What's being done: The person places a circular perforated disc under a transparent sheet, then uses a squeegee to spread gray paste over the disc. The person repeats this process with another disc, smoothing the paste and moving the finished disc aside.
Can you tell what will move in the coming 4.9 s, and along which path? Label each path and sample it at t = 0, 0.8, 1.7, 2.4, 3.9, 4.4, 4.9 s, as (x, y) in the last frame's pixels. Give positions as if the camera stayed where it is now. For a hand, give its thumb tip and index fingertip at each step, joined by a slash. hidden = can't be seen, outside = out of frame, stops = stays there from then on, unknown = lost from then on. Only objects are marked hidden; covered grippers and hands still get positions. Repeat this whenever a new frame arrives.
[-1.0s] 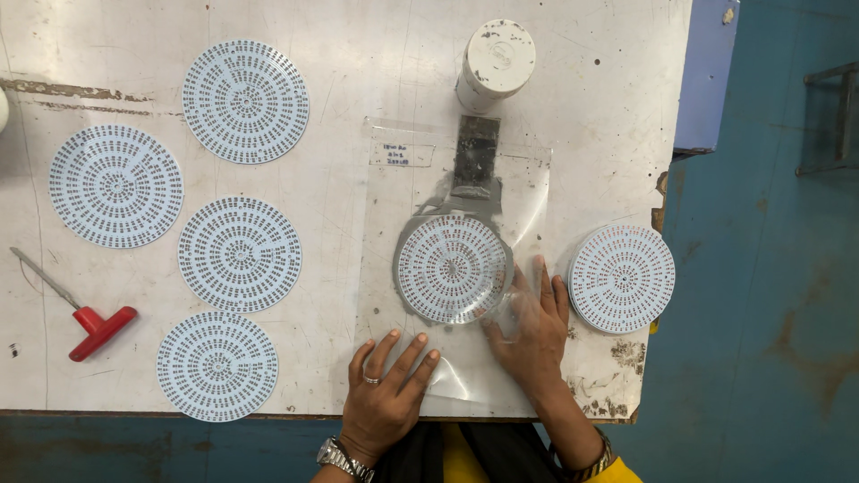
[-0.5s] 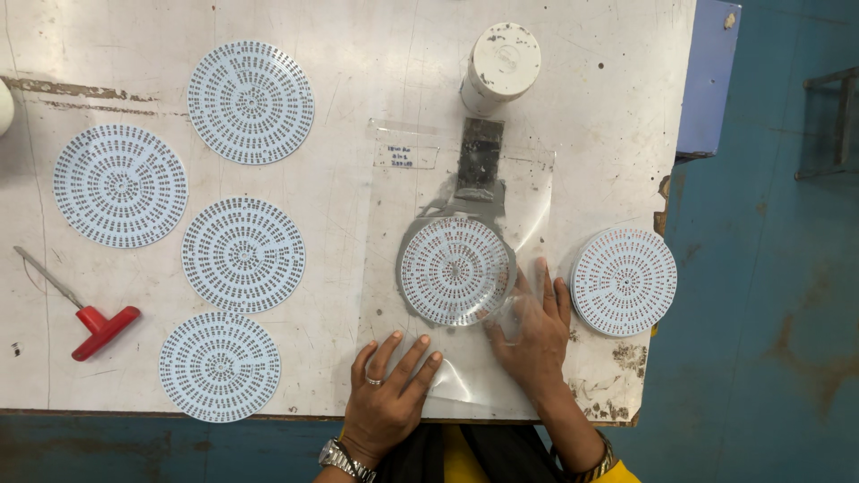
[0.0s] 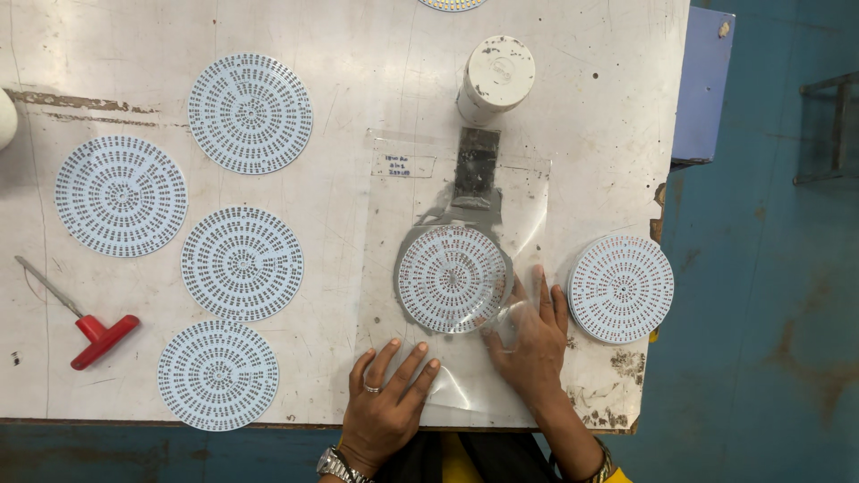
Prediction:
right hand: (485, 321)/(508, 326) (485, 322)/(504, 322) (488, 320)/(507, 320) (487, 322)/(504, 310) (500, 326)/(509, 282) stops

